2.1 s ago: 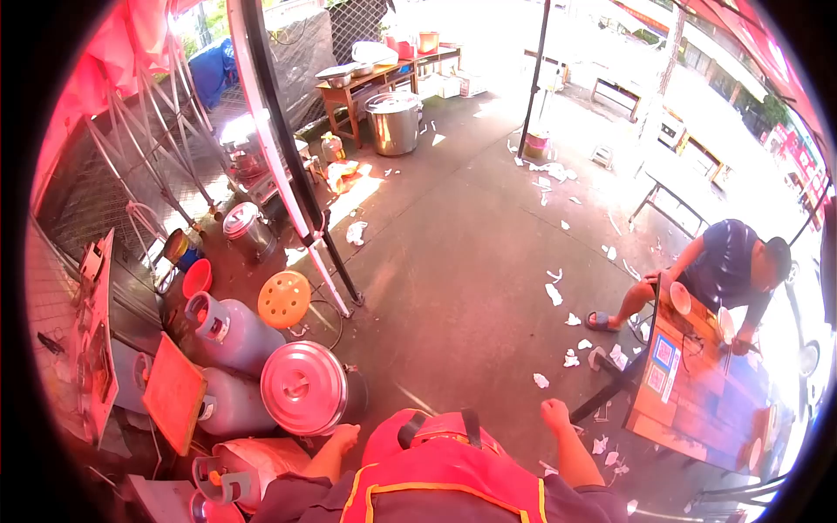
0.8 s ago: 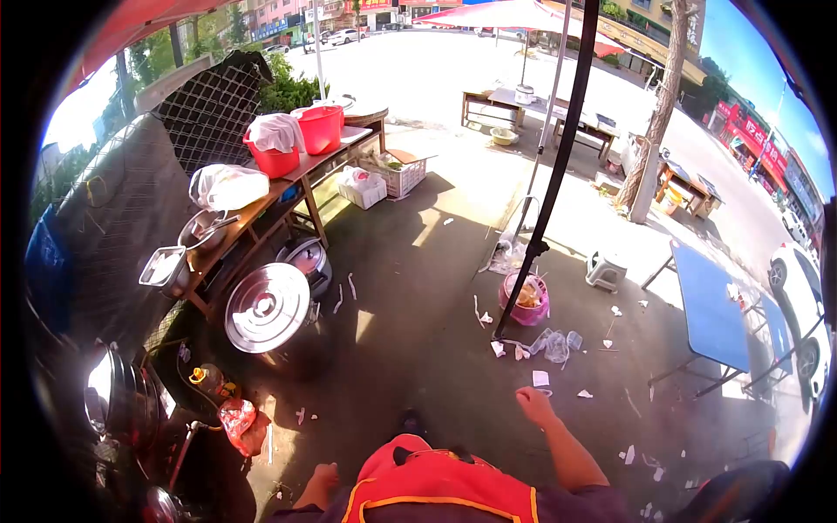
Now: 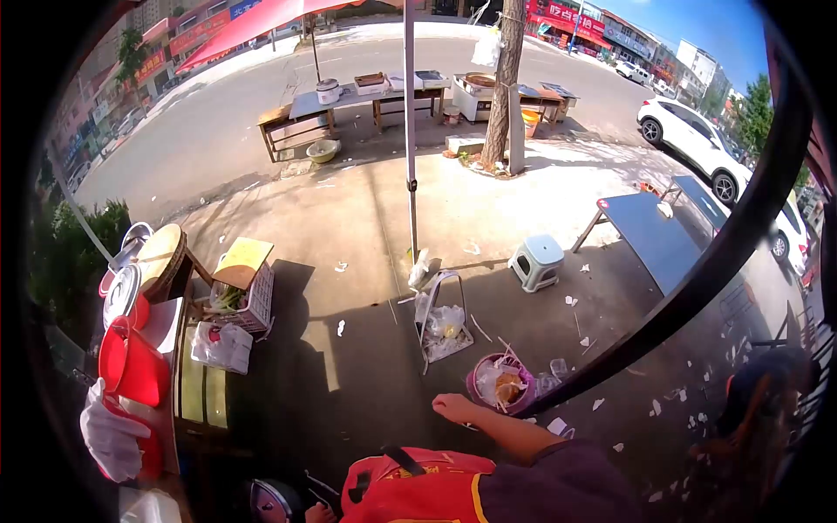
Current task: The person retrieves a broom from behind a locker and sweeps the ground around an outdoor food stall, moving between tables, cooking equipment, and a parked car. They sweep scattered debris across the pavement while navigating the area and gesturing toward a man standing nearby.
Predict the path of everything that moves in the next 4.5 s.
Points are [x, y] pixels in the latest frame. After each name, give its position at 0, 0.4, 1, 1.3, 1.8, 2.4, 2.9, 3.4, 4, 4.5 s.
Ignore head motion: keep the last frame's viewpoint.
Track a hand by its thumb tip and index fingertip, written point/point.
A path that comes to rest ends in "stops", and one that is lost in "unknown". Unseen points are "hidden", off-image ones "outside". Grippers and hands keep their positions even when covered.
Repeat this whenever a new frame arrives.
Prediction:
left hand: [324, 498]/[329, 502] [256, 334]/[259, 338] [248, 240]/[250, 244] [252, 239]/[254, 245] [223, 176]/[226, 180] [190, 209]/[193, 209] [147, 207]/[149, 210] [116, 238]/[118, 240] [58, 232]/[62, 227] [47, 280]/[51, 277]
right hand: [435, 407]/[436, 405] [389, 321]/[395, 324] [327, 180]/[330, 182] [310, 162]/[311, 164] [257, 151]/[259, 152] [183, 159]/[184, 160] [174, 182]/[176, 182] [121, 217]/[122, 219] [106, 244]/[107, 243] [57, 284]/[58, 286]

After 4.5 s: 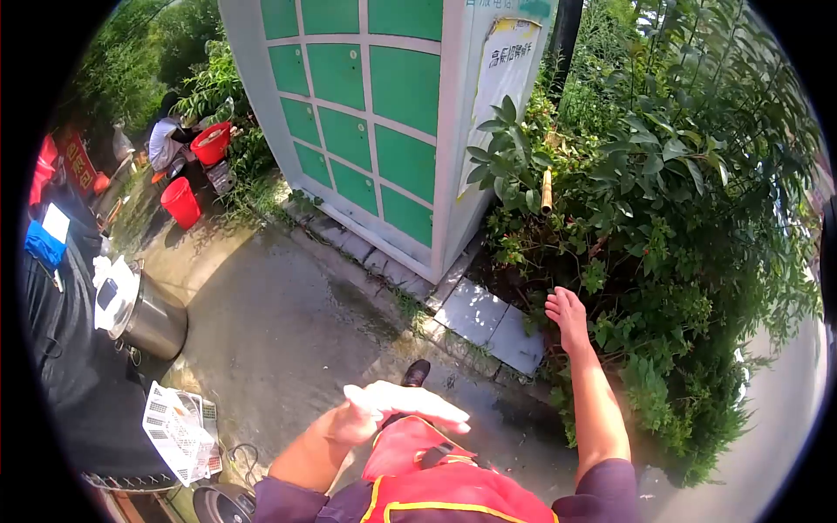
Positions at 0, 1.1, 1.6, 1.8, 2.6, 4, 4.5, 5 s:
straw broom with bamboo handle: [547, 192] [540, 145] [513, 426] outside hidden hidden hidden hidden
left hand: [346, 390]/[446, 416] [437, 263]/[437, 277] [524, 387]/[511, 394] outside unknown
right hand: [562, 294]/[557, 293] [543, 219]/[545, 223] outside outside unknown

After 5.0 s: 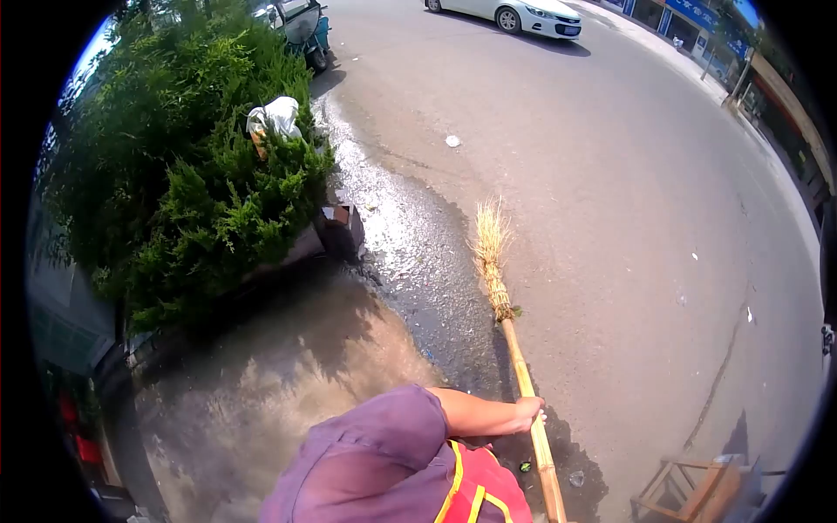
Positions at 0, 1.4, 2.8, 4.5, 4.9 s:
straw broom with bamboo handle: [518, 363] [503, 107] [664, 166] [745, 230] [779, 256]
left hand: [542, 401]/[541, 403] [512, 121]/[512, 123] [659, 188]/[656, 191] [732, 245]/[730, 247] [777, 259]/[775, 261]
right hand: outside [551, 113]/[555, 115] [666, 126]/[672, 132] [750, 205]/[752, 210] [786, 218]/[787, 223]

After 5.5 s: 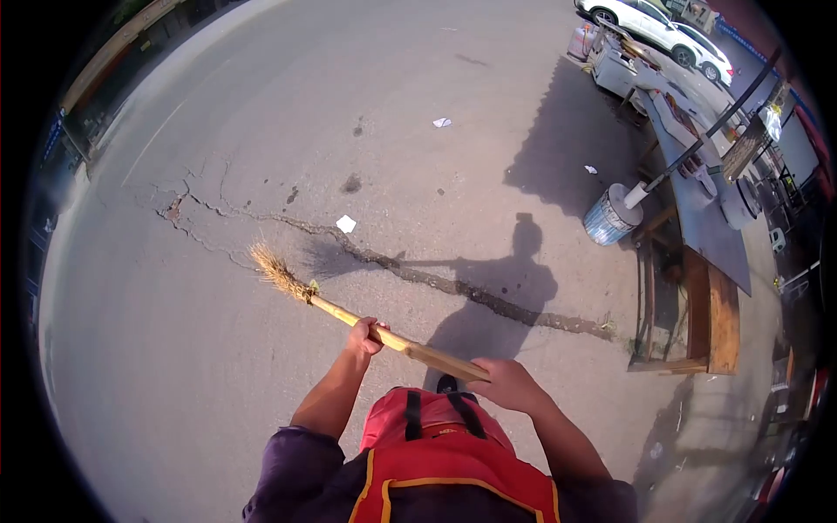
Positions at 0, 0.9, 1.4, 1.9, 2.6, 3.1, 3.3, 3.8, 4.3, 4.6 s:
straw broom with bamboo handle: [360, 324] [599, 415] outside outside [684, 507] [685, 515] [699, 496] [655, 488] outside [589, 439]
left hand: [374, 318]/[376, 321] [570, 460]/[564, 462] outside outside outside outside [683, 509]/[679, 511] [641, 516]/[638, 517] outside [574, 467]/[569, 467]
right hand: [474, 386]/[477, 373] outside outside outside outside unknown

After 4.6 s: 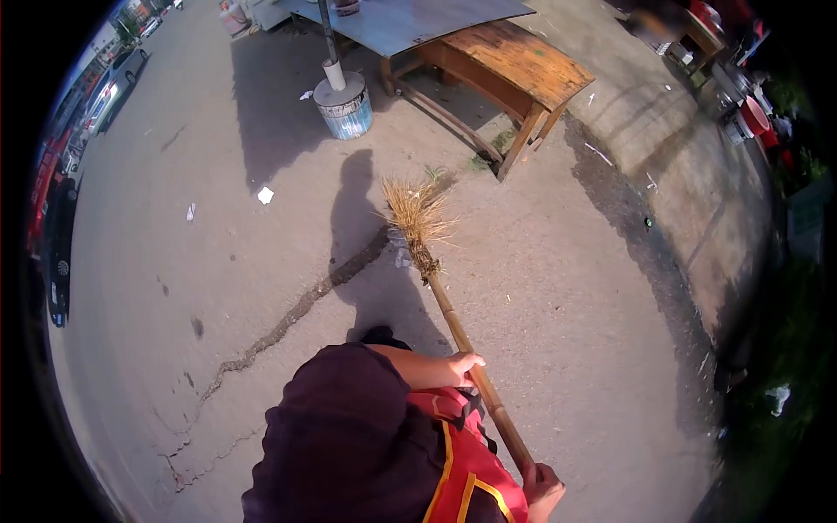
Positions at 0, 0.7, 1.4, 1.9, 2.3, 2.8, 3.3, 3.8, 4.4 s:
straw broom with bamboo handle: [458, 333] [307, 274] [210, 226] [174, 162] [153, 209] [177, 132] [151, 160] [151, 116] [163, 74]

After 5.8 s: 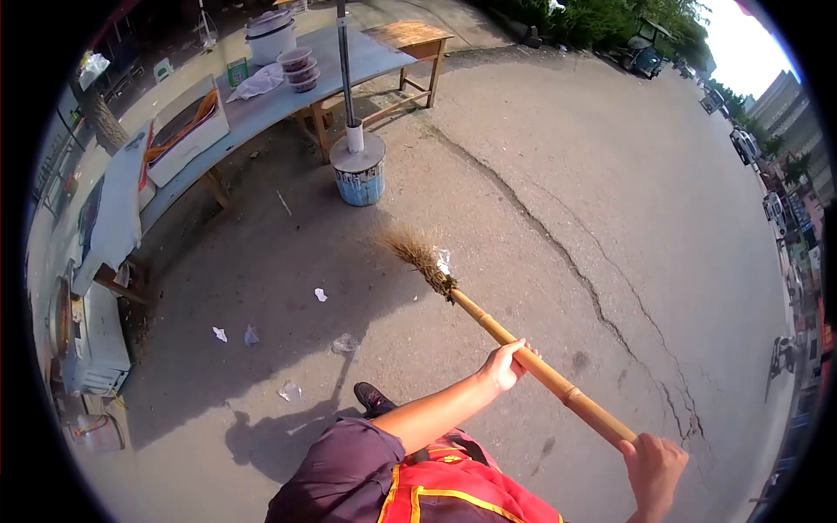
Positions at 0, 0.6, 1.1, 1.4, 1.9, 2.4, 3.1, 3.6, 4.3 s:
straw broom with bamboo handle: [504, 337] [370, 411] [395, 474] [270, 483] [241, 437] [218, 283] [168, 268] [145, 252] [149, 307]
left hand: [519, 341]/[521, 345] [380, 398]/[381, 400] [432, 464]/[436, 466] [288, 458]/[292, 457] [270, 414]/[274, 415] [240, 290]/[243, 290] [197, 271]/[199, 272] [173, 258]/[174, 258] [167, 292]/[169, 292]
right hand: [618, 448]/[634, 447] [509, 456]/[523, 443] outside outside [286, 515]/outside [285, 285]/[312, 289] [187, 239]/[189, 229] [138, 237]/[141, 229] [170, 193]/[166, 189]

